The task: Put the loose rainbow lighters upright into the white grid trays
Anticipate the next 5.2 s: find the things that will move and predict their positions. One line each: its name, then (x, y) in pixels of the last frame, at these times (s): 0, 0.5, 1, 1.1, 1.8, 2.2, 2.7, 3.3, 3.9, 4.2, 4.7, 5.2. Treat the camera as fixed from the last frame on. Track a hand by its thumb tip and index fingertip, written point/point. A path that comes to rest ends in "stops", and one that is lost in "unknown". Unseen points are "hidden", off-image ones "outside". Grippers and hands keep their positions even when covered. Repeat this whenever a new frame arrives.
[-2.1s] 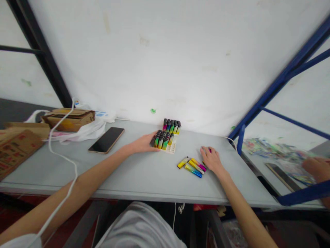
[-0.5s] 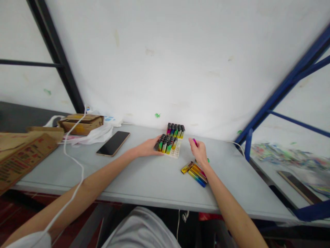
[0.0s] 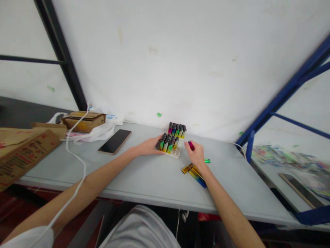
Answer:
magenta and gold lighter: (191, 145) (187, 145) (177, 144) (176, 145) (175, 145) (175, 145) (175, 145) (175, 145) (175, 145) hidden hidden hidden
green and gold lighter: (206, 161) (206, 161) (206, 161) (206, 161) (203, 158) (195, 143) (192, 142) (188, 142) (182, 147) (175, 146) stops
silver and gold lighter: (187, 168) (187, 168) (187, 168) (187, 168) (187, 168) (187, 168) (187, 168) (187, 168) (187, 168) (187, 168) (187, 168) (186, 146)
right hand: (185, 142)/(190, 150) (181, 143)/(183, 150) (176, 147)/(177, 151) (176, 148)/(177, 151) (200, 155)/(205, 156) (190, 142)/(190, 144) (187, 137)/(188, 147) (185, 140)/(184, 145) (177, 147)/(178, 150) (174, 148)/(178, 152) (185, 172)/(183, 168) (183, 144)/(184, 148)

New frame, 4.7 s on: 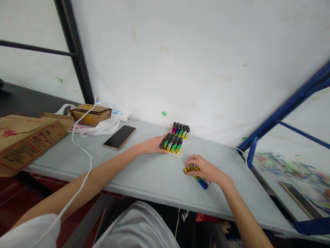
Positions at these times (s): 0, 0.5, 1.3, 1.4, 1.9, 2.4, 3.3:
silver and gold lighter: (190, 168) (190, 147) (190, 147) (189, 147) (188, 147) (188, 146) (182, 149)
right hand: (187, 172)/(185, 168) (187, 144)/(187, 149) (189, 138)/(189, 151) (188, 139)/(190, 151) (188, 139)/(187, 152) (190, 138)/(182, 148) (176, 148)/(179, 151)

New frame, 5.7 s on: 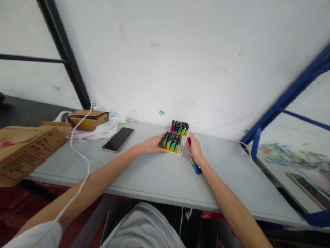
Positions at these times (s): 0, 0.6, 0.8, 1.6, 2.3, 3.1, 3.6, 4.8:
silver and gold lighter: (201, 173) (201, 173) (201, 173) (201, 173) (201, 154) (191, 138) (189, 142) (188, 141)
right hand: (188, 133)/(189, 145) (189, 132)/(184, 139) (185, 135)/(183, 135) (184, 145)/(181, 141) (201, 155)/(200, 154) (190, 131)/(187, 136) (188, 136)/(190, 146) (182, 142)/(182, 144)

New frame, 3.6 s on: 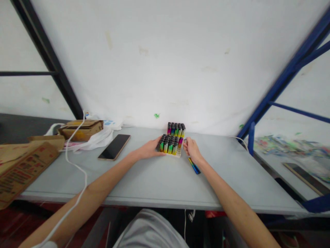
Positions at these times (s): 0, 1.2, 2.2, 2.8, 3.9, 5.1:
blue and gold lighter: (194, 166) (194, 166) (193, 141) (192, 140) (187, 141) (182, 143)
right hand: (185, 137)/(188, 146) (180, 143)/(180, 145) (189, 139)/(187, 143) (190, 134)/(189, 142) (182, 138)/(184, 145) (190, 140)/(189, 148)

